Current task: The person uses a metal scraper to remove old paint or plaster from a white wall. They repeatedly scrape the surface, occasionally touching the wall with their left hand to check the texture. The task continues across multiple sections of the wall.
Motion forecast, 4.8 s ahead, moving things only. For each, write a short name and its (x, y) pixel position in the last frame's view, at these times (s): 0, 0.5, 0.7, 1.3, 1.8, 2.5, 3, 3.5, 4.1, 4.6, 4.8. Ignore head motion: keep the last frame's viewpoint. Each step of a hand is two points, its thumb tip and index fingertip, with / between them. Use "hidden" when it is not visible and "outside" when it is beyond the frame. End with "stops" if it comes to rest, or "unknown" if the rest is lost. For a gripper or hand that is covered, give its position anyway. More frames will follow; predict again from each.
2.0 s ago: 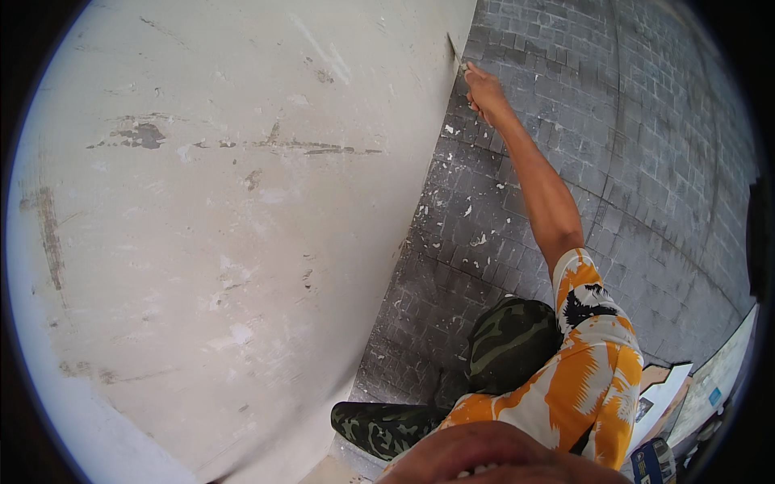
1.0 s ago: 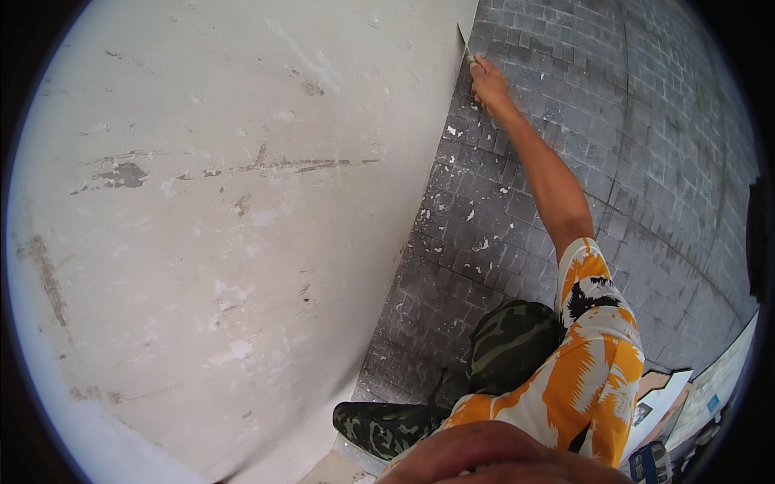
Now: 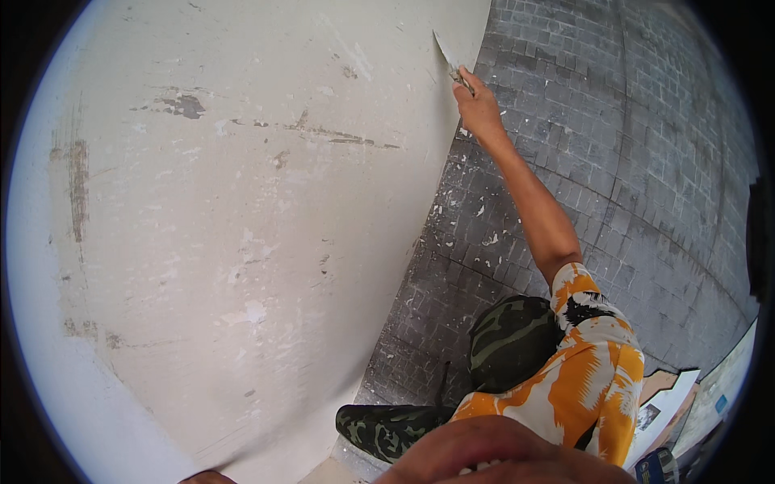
metal scraper with dark handle: (453, 70) (451, 60) (449, 44) (380, 133) (380, 141) (369, 100) (317, 54) (315, 57) outside outside outside
right hand: (447, 109)/(453, 88) (449, 100)/(454, 84) (447, 71)/(454, 58) (390, 154)/(390, 113) (391, 169)/(387, 130) (381, 114)/(380, 73) (322, 69)/(332, 20) (318, 118)/(317, 50) (302, 42)/outside outside outside

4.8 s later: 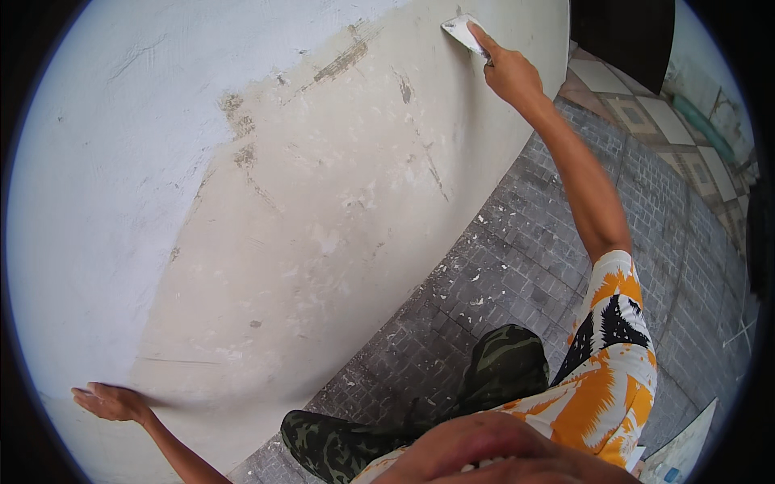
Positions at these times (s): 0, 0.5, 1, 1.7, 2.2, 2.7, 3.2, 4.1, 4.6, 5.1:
metal scraper with dark handle: (481, 50) (471, 53) (478, 57) (435, 111) (440, 117) (437, 143) (427, 136) (442, 232) (423, 253) (429, 243)
left hand: (89, 385)/(73, 388) (89, 385)/(73, 389) (128, 392)/(100, 395) (221, 392)/(188, 386) (227, 389)/(189, 385) unknown
right hand: (494, 71)/(473, 32) (485, 64)/(470, 23) (475, 73)/(479, 24) (433, 151)/(429, 91) (441, 149)/(433, 92) (441, 152)/(432, 93) (424, 135)/(422, 74) (444, 236)/(444, 195) (426, 248)/(435, 205) (418, 255)/(430, 213)

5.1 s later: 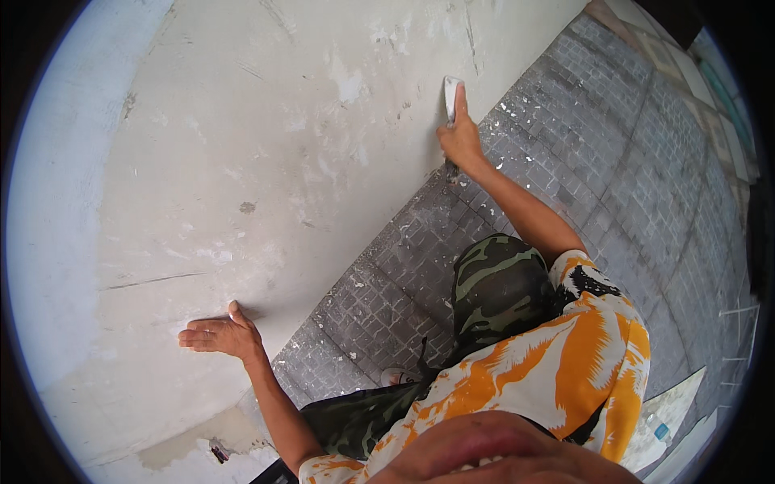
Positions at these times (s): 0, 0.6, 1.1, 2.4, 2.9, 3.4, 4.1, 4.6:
metal scraper with dark handle: (452, 120) (418, 173) (430, 153) (419, 105) (444, 169) (487, 103) (507, 78) (527, 57)
right hand: (439, 133)/(455, 87) (418, 160)/(413, 116) (422, 154)/(447, 119) (448, 98)/(433, 87) (466, 166)/(453, 160) (500, 109)/(485, 105) (497, 95)/(510, 84) (507, 78)/(519, 68)

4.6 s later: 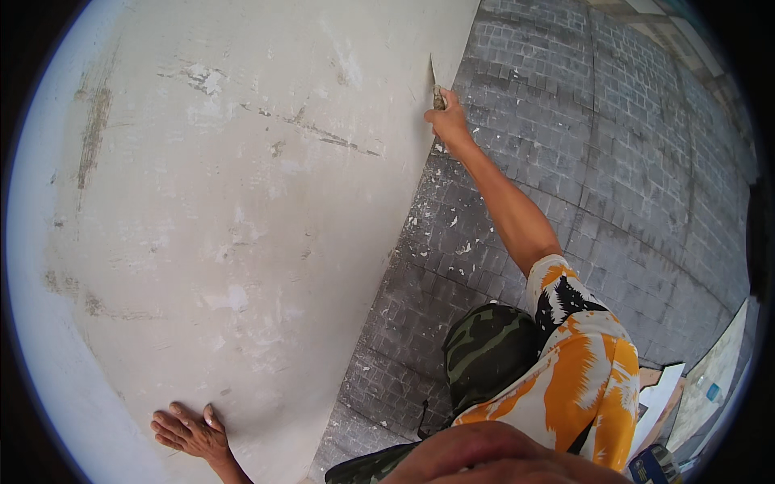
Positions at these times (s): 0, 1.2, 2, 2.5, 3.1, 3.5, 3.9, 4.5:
metal scraper with dark handle: (436, 88) (226, 330) (181, 394) (183, 444) (165, 459) (199, 482) (222, 404) (183, 461)
left hand: (209, 402)/(168, 398) (197, 445)/(175, 455) (227, 452)/(203, 457) outside (212, 472)/(193, 476) outside outside (204, 474)/(193, 483)
right hand: (421, 127)/(434, 102) (247, 312)/(222, 355) (195, 376)/(188, 415) (188, 434)/(188, 455) (181, 447)/(176, 468) (205, 471)/(204, 482) (235, 421)/(205, 402) (173, 477)/(168, 458)

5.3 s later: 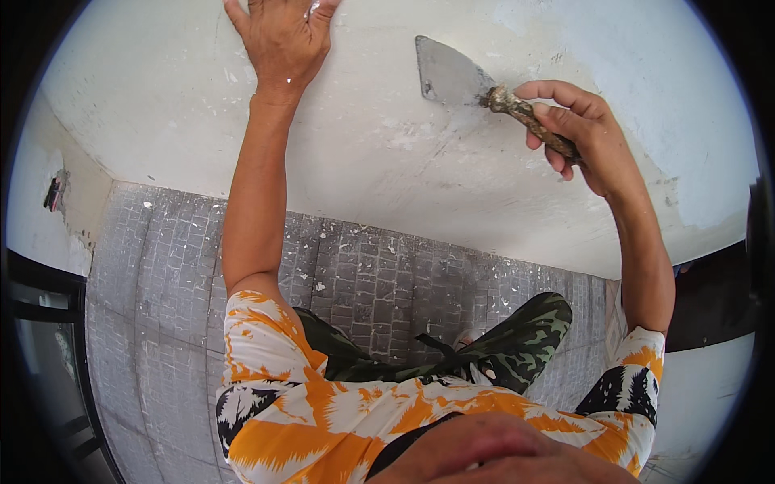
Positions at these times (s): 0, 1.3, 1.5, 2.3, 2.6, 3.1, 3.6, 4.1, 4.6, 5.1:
metal scraper with dark handle: (494, 97) (593, 196) (519, 209) (304, 152) (295, 157) outside (305, 37) outside hidden outside
left hand: outside (318, 47)/outside (312, 74)/(294, 29) (306, 150)/(281, 124) (305, 136)/(283, 109) outside (320, 1)/outside outside unknown
right hand: (548, 101)/(527, 92) (597, 204)/(589, 198) (538, 207)/(533, 201) (426, 211)/(411, 196) (513, 239)/(508, 235) (529, 258)/(521, 252) (522, 261)/(515, 256) (507, 265)/(499, 259) (517, 269)/(507, 263) (494, 268)/(486, 266)

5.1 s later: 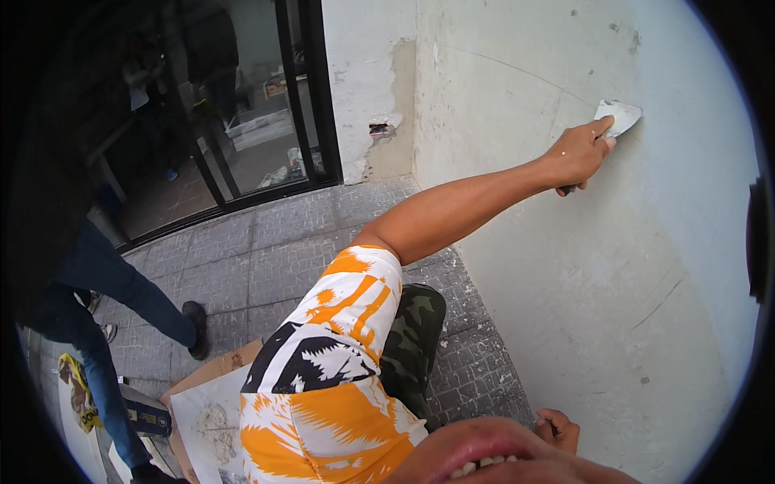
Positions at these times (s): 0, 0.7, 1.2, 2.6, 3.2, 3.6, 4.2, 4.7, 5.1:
metal scraper with dark handle: (601, 136) (607, 127) (573, 65) (581, 50) (586, 53) (587, 49) (561, 33) (545, 37) (551, 31)
left hand: (586, 119)/(582, 104) (588, 107)/(576, 81) (590, 72)/(573, 58) (600, 52)/(589, 35) (590, 62)/(582, 46) (600, 49)/(589, 37) (560, 37)/(555, 33) (562, 33)/(560, 18) (558, 34)/(560, 21)

